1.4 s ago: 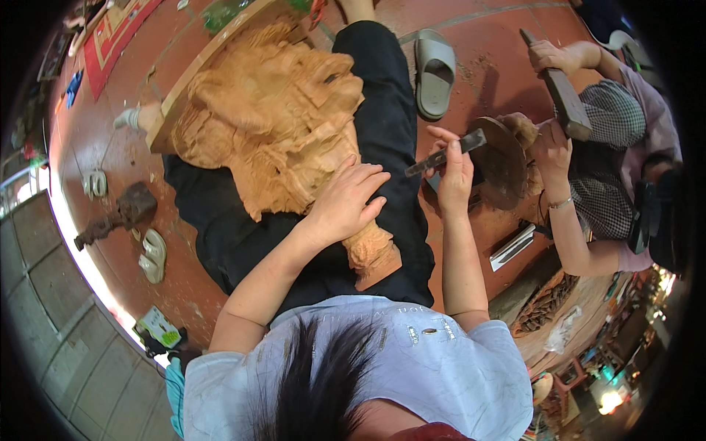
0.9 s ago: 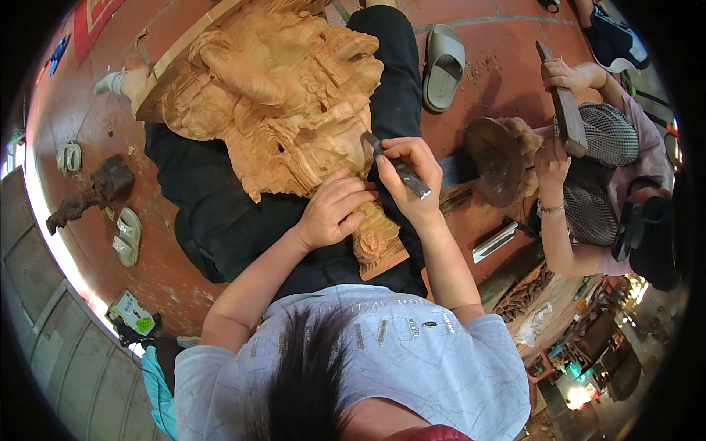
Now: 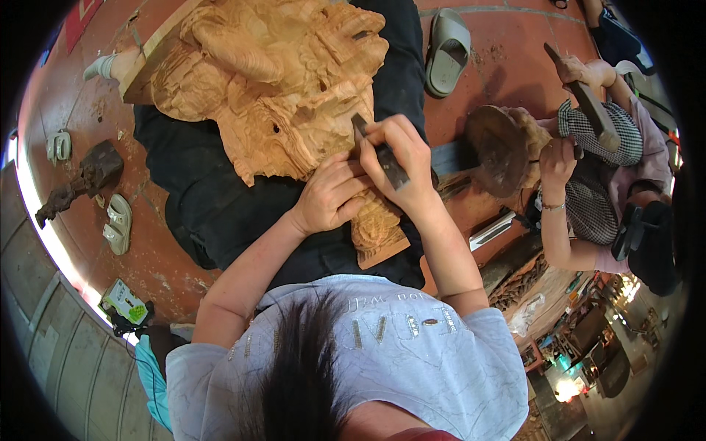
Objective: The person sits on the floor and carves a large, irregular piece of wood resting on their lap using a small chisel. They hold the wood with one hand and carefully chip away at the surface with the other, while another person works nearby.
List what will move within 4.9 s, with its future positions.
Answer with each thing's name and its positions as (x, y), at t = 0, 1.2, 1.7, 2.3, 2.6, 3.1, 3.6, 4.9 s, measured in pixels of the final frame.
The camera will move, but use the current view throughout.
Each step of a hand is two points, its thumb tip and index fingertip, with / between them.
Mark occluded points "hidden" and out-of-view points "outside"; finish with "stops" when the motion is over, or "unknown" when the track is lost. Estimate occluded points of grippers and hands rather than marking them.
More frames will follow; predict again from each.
flat metal chisel: (381, 152) (382, 150) (387, 163) (382, 146) (388, 152) (388, 146) (389, 148) (462, 209)
left hand: (362, 200)/(370, 180) (361, 199)/(372, 179) (358, 201)/(369, 182) (358, 198)/(370, 179) (359, 199)/(370, 178) (358, 198)/(369, 179) (353, 195)/(367, 176) (471, 60)/(495, 96)
right hand: (366, 143)/(375, 139) (369, 143)/(377, 142) (372, 155)/(381, 152) (367, 140)/(377, 136) (373, 145)/(382, 143) (371, 141)/(379, 138) (376, 139)/(384, 136) (442, 195)/(488, 156)

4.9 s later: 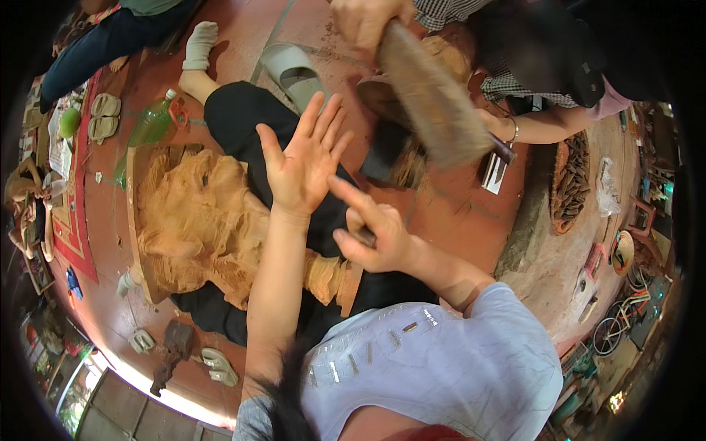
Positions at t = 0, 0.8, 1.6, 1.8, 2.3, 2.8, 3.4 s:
flat metal chisel: (363, 232) (356, 202) (325, 214) (322, 212) (326, 149) (303, 188) (348, 125)
left hand: (251, 124)/(323, 94) (253, 130)/(319, 100) (276, 243)/(266, 214) (282, 243)/(265, 213) (139, 185)/(221, 94) (166, 134)/(234, 73) unknown
right hand: (342, 232)/(336, 172) (349, 212)/(343, 157) (311, 204)/(293, 215) (309, 203)/(288, 193) (305, 159)/(299, 93) (280, 195)/(269, 133) (323, 122)/(324, 79)

